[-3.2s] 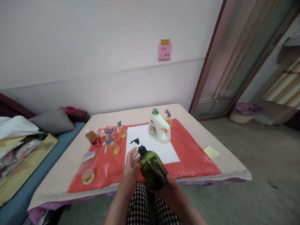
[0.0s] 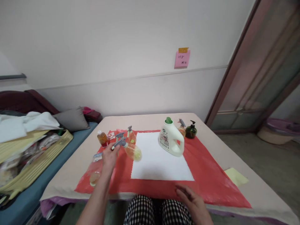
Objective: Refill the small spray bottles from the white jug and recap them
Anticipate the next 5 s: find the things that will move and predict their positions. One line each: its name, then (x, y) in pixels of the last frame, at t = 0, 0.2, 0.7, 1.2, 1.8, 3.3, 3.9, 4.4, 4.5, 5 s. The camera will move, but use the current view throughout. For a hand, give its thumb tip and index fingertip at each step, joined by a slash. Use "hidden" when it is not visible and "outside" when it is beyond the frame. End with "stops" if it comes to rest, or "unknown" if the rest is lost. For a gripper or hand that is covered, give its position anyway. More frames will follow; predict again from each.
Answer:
yellow textured spray bottle: (134, 152) (155, 169) (171, 177) (170, 182) (185, 179) (174, 178) (148, 156) (149, 158) stops
gray spray head with pale yellow trigger: (120, 144) (132, 151) (142, 159) (147, 164) (134, 157) hidden (133, 162) stops
left hand: (120, 145)/(119, 145) (131, 152)/(130, 149) (142, 158)/(142, 161) (145, 166)/(142, 152) (134, 150)/(132, 154) unknown

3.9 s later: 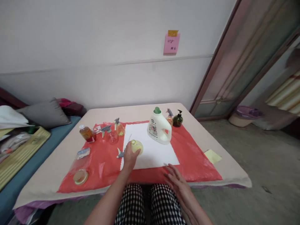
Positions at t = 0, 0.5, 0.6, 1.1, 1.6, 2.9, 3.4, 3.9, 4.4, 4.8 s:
white detergent jug: (159, 127) (159, 127) (159, 127) (159, 126) hidden (173, 142) (173, 141) stops
left hand: (139, 149)/(133, 142) (141, 153)/(132, 143) (140, 156)/(131, 147) (139, 180)/(138, 170) (140, 180)/(141, 172) (140, 181)/(144, 179) stops
right hand: (170, 172)/(169, 164) (167, 158)/(165, 153) (164, 149)/(164, 144) (155, 126)/(157, 126) unknown

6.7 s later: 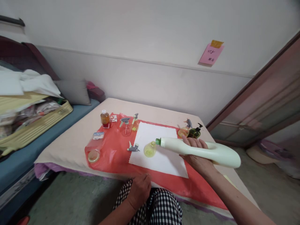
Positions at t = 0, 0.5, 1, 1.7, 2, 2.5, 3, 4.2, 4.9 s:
white detergent jug: (198, 151) (198, 151) (198, 151) (199, 151) (199, 151) (199, 151) (198, 151) (187, 144) (175, 135)
right hand: (183, 148)/(183, 135) (183, 149)/(183, 135) (183, 148)/(184, 135) (184, 149)/(184, 136) (184, 149)/(184, 135) (184, 149)/(184, 135) (184, 149)/(183, 136) (181, 146)/(182, 143) (175, 147)/(179, 143)

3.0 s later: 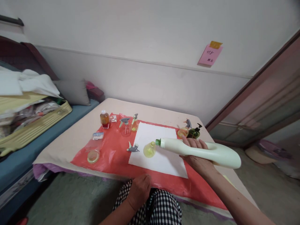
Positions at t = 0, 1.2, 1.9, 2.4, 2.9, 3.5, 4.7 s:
white detergent jug: (198, 151) (186, 145) (175, 136) stops
gray spray head with pale yellow trigger: (133, 149) (133, 149) (133, 149) (135, 146) (135, 139) (146, 139) (149, 142)
left hand: (149, 180)/(153, 180) (149, 180)/(153, 179) (150, 180)/(154, 178) (137, 151)/(139, 147) (136, 140)/(135, 137) (150, 139)/(147, 140) (155, 152)/(152, 144)
right hand: (183, 150)/(183, 136) (180, 147)/(182, 143) (175, 148)/(179, 143) (179, 179)/(179, 173) (181, 183)/(179, 179) (183, 186)/(180, 182) (167, 182)/(164, 176)

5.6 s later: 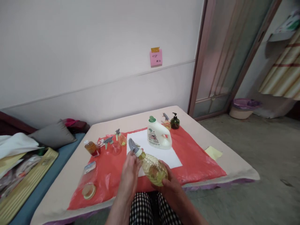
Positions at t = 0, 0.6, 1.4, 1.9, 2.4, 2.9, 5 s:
yellow textured spray bottle: (154, 169) (156, 171) (153, 173) (151, 173) (152, 173) (153, 175) (169, 129)
gray spray head with pale yellow trigger: (134, 151) (130, 150) (129, 153) (127, 153) (127, 154) (128, 155) (171, 121)
right hand: (163, 179)/(159, 162) (160, 185)/(163, 163) (163, 175)/(153, 172) (159, 177)/(157, 167) (163, 171)/(156, 173) (162, 177)/(154, 172) (174, 136)/(177, 133)

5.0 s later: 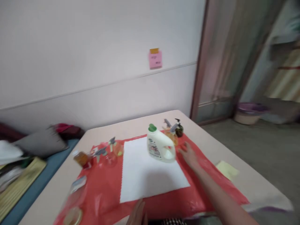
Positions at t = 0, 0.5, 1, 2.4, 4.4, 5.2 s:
white detergent jug: (160, 144) (160, 144) (160, 144) (160, 144) hidden (166, 157)
pink translucent spray bottle: (109, 159) (109, 159) (107, 161) (127, 163) (134, 169) (134, 169)
gray spray head with mint trigger: (100, 153) (100, 153) (93, 155) (96, 187) (96, 199) (96, 199)

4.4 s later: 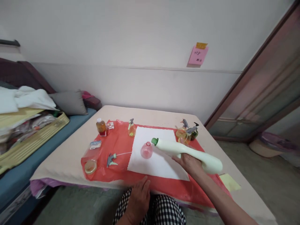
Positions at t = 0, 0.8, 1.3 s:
left hand: (145, 189)/(150, 181) (146, 191)/(151, 193) (146, 192)/(150, 195)

